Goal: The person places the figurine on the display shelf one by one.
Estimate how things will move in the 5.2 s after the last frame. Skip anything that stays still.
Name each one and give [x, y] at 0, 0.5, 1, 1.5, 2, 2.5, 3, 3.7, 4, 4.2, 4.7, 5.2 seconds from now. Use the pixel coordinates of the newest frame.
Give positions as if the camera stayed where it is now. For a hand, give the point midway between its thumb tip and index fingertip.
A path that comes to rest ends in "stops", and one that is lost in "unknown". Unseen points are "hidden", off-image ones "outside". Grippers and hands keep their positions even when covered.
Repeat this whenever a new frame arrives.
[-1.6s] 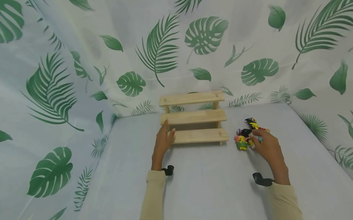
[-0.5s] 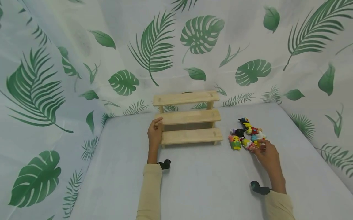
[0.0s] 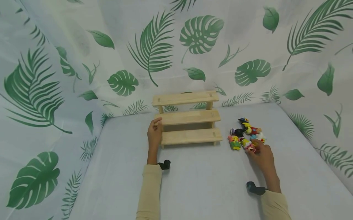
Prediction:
pink bear figurine with red hat: [248, 145] [249, 146] [248, 148] [250, 149] [259, 144] [259, 141] [253, 139] [238, 138] [230, 134] [226, 132] [217, 128] [211, 120]
right hand: [254, 146] [252, 146] [251, 146] [254, 146] [265, 138] [270, 136] [265, 134] [242, 134] [234, 133] [229, 133] [221, 128] [213, 121]

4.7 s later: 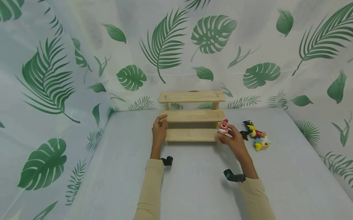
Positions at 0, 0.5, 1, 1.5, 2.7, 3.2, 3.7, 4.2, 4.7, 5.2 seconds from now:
pink bear figurine with red hat: [224, 128] [218, 120] [211, 109] [202, 95] [176, 89] stops
right hand: [226, 128] [219, 121] [213, 111] [203, 98] [181, 91] [180, 93] [180, 93] [181, 94] [188, 99] [211, 114]

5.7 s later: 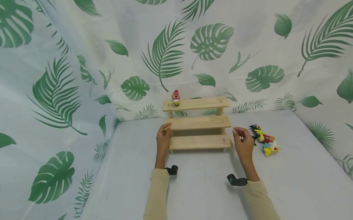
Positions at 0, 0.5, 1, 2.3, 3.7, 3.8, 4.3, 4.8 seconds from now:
right hand: [240, 129] [252, 144] [251, 147] [249, 149] [254, 146] [254, 146] [252, 147] [251, 141]

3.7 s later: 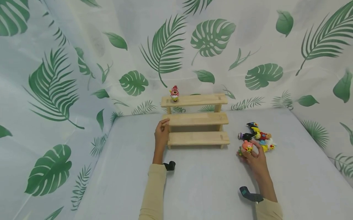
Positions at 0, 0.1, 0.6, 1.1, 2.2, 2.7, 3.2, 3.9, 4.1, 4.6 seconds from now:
yellow and green figurine with pink hat: [246, 148] [246, 148] [245, 148] [243, 143] [221, 105] [207, 97] [206, 97] [207, 96] stops
right hand: [251, 143] [252, 143] [250, 145] [248, 138] [223, 104] [211, 96] stops

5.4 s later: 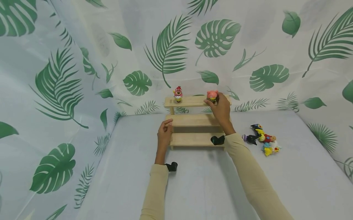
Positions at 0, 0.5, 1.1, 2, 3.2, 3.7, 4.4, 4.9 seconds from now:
right hand: [215, 97] [216, 97] [215, 100] [216, 98] [218, 99] [224, 106] [243, 130] [244, 139]

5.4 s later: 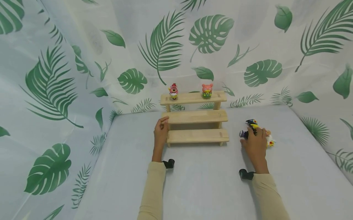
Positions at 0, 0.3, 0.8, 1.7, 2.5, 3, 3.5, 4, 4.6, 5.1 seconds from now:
yellow and blue figurine with white hat: [270, 142] [268, 142] [266, 142] [268, 143] [268, 138] [259, 132] [234, 126] [219, 120] [202, 112] [185, 112]
right hand: [251, 134] [262, 132] [270, 138] [272, 141] [273, 137] [263, 131] [239, 123] [224, 118] [207, 115] [191, 115]

